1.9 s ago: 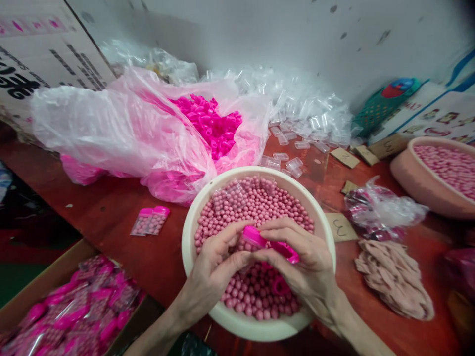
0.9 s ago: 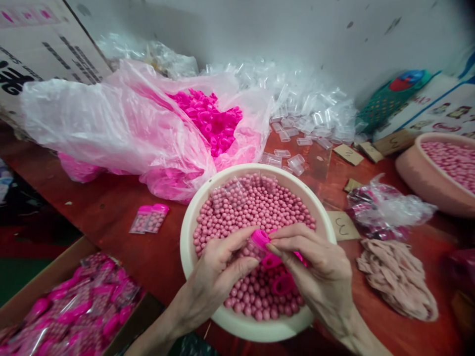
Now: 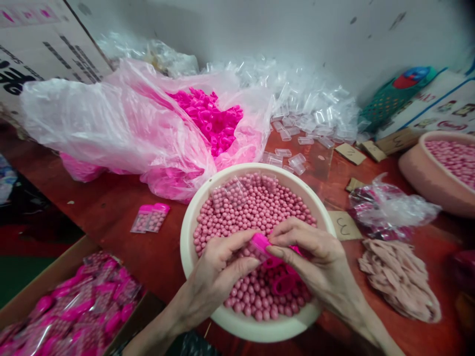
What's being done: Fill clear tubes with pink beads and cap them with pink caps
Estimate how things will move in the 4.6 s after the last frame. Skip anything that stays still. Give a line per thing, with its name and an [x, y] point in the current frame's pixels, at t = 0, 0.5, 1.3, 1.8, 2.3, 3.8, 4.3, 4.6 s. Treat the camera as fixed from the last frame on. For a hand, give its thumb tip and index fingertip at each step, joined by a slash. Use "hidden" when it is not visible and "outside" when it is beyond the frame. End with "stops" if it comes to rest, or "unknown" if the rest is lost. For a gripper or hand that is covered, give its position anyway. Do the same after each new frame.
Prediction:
clear tube of pink beads: [253, 253] [248, 248] [241, 248] [243, 247] [242, 248] [138, 224] [126, 228] [126, 228]
pink flip cap: [260, 242] [256, 240] [250, 236] [249, 231] [246, 227] [144, 210] [125, 214] [125, 214]
clear tube of pink beads: hidden hidden hidden hidden hidden [271, 183] [264, 199] [245, 228]
left hand: [259, 259]/[266, 240] [255, 253]/[260, 239] [246, 242]/[249, 234] [249, 239]/[250, 234] [242, 235]/[245, 223] [176, 214]/[176, 204] [194, 212]/[192, 194] [256, 231]/[258, 218]
right hand: [274, 247]/[272, 251] [269, 249]/[252, 237] [269, 259]/[257, 228] [237, 265]/[246, 229] [249, 254]/[253, 217] [277, 185]/[270, 187] [276, 196]/[273, 199] [277, 222]/[267, 210]

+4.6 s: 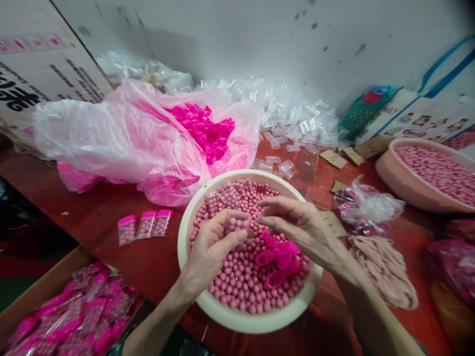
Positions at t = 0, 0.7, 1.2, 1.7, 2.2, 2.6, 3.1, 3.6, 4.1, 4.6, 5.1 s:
clear tube of pink beads: [237, 226] [238, 235] [236, 236] [236, 241] [234, 243] [237, 246] [235, 246] [233, 239] [235, 240] [235, 249] [240, 248]
pink flip cap: [269, 239] [268, 220] [248, 222] [244, 231] [239, 228] [240, 231] [238, 231] [236, 223] [240, 225] [239, 236] [247, 234]
left hand: [247, 229]/[250, 217] [243, 237]/[249, 229] [241, 239]/[247, 222] [244, 245]/[248, 237] [241, 242]/[247, 234] [242, 244]/[244, 244] [242, 240]/[246, 237] [235, 231]/[238, 215] [240, 234]/[244, 215] [244, 244]/[248, 232] [247, 244]/[245, 212]
right hand: [264, 219]/[257, 209] [265, 218]/[268, 215] [250, 222]/[249, 218] [254, 236]/[249, 229] [250, 242]/[243, 225] [259, 252]/[246, 228] [259, 258]/[246, 229] [241, 247]/[242, 216] [227, 262]/[240, 224] [231, 262]/[244, 256] [265, 233]/[265, 216]

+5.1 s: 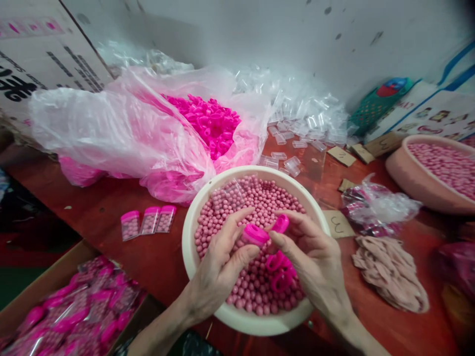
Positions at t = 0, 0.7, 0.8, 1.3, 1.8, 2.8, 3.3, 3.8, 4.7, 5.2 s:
clear tube of pink beads: [249, 249] [245, 253] [243, 253] [240, 252] [234, 251] [175, 226] stops
pink flip cap: [256, 234] [246, 237] [244, 237] [242, 236] [237, 236] [178, 215] stops
clear tube of pink beads: hidden hidden hidden hidden [237, 193] [237, 192] [234, 219] [241, 239] [244, 251] [237, 248]
pink flip cap: hidden hidden hidden hidden hidden hidden [277, 263] [272, 253] [254, 242] [246, 233]
left hand: [255, 244]/[253, 211] [249, 244]/[256, 228] [248, 243]/[255, 230] [245, 241]/[250, 229] [243, 247]/[244, 232] [171, 210]/[173, 201] [241, 229]/[244, 213] [244, 242]/[246, 231] [248, 255]/[253, 240] [244, 252]/[248, 237]
right hand: [275, 234]/[275, 216] [252, 249]/[257, 252] [251, 248]/[255, 252] [230, 266]/[246, 255] [219, 276]/[241, 253] [245, 202]/[235, 195] [246, 221]/[246, 225] [277, 252]/[279, 255] [266, 246]/[254, 235] [255, 243]/[244, 234]

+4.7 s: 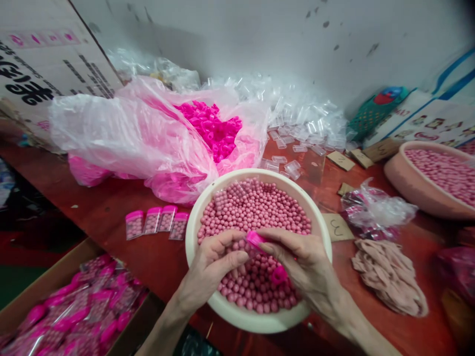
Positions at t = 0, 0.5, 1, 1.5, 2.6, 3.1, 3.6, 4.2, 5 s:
clear tube of pink beads: [246, 247] [239, 245] [243, 248] [248, 249] [236, 246] [233, 250] [235, 253] [237, 247] [228, 247]
pink flip cap: [255, 239] [247, 232] [250, 236] [255, 239] [242, 233] [241, 238] [239, 241] [244, 235] [233, 231]
left hand: [248, 253]/[253, 239] [245, 250]/[248, 237] [246, 255]/[251, 239] [250, 257]/[255, 243] [243, 247]/[247, 232] [242, 248]/[244, 225] [242, 250]/[245, 235] [242, 244]/[238, 214] [235, 240]/[233, 222]
right hand: [266, 244]/[254, 233] [256, 241]/[246, 232] [262, 245]/[256, 237] [267, 251]/[258, 245] [242, 257]/[239, 227] [252, 255]/[246, 254] [250, 256]/[248, 254] [248, 249]/[243, 229] [226, 262]/[230, 238]

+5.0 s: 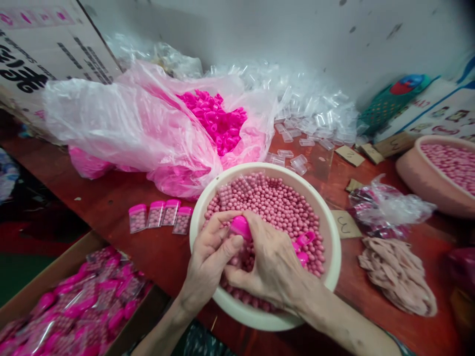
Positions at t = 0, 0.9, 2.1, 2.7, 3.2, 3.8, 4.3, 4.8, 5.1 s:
clear tube of pink beads: [235, 244] [222, 249] [167, 230] stops
pink flip cap: [240, 227] [226, 231] [174, 219] stops
clear tube of pink beads: hidden [264, 181] [272, 180] [272, 242] [262, 244] [259, 244] [256, 254] [254, 256] [251, 258]
pink flip cap: hidden [305, 244] [305, 244] [301, 251] [309, 225] [276, 230] [264, 239] [263, 242] [261, 244]
left hand: [242, 237]/[240, 218] [233, 244]/[224, 221] [184, 220]/[182, 204] [260, 240]/[260, 217] [254, 246]/[254, 238] [257, 251]/[260, 231] [257, 257]/[260, 245] [257, 252]/[259, 249] [256, 248]/[256, 250]
right hand: [233, 259]/[237, 235] [221, 274]/[240, 239] [279, 182]/[276, 188] [304, 237]/[298, 242] [298, 226]/[299, 225] [280, 230]/[285, 225] [272, 253]/[269, 249] [275, 260]/[263, 245] [276, 263]/[260, 248]

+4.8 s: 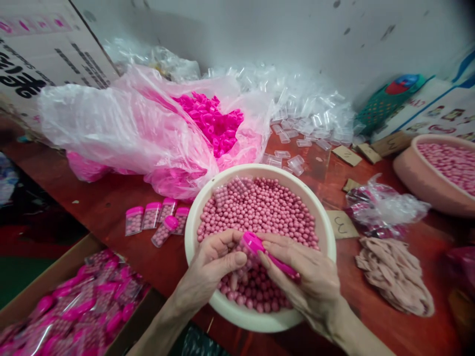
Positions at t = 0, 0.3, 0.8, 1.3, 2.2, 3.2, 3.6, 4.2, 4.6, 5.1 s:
clear tube of pink beads: [244, 257] [240, 260] [242, 255] [238, 258] [234, 253] [237, 259] [243, 259] [234, 256] [194, 240] hidden
pink flip cap: [254, 243] [252, 246] [251, 239] [249, 243] [245, 242] [246, 247] [253, 245] [240, 243] [196, 220] hidden
left hand: [249, 253]/[252, 250] [248, 249]/[249, 252] [247, 246]/[250, 251] [244, 248]/[248, 250] [247, 248]/[247, 248] [248, 259]/[254, 237] [249, 254]/[253, 226] [244, 252]/[247, 232] [198, 231]/[188, 209] [181, 201]/[180, 193]
right hand: [266, 262]/[253, 247] [267, 265]/[250, 250] [263, 254]/[252, 240] [264, 263]/[248, 245] [261, 259]/[255, 235] [234, 276]/[257, 266] [270, 247]/[268, 234] [243, 256]/[252, 259] [239, 265]/[252, 219] [276, 232]/[274, 230]

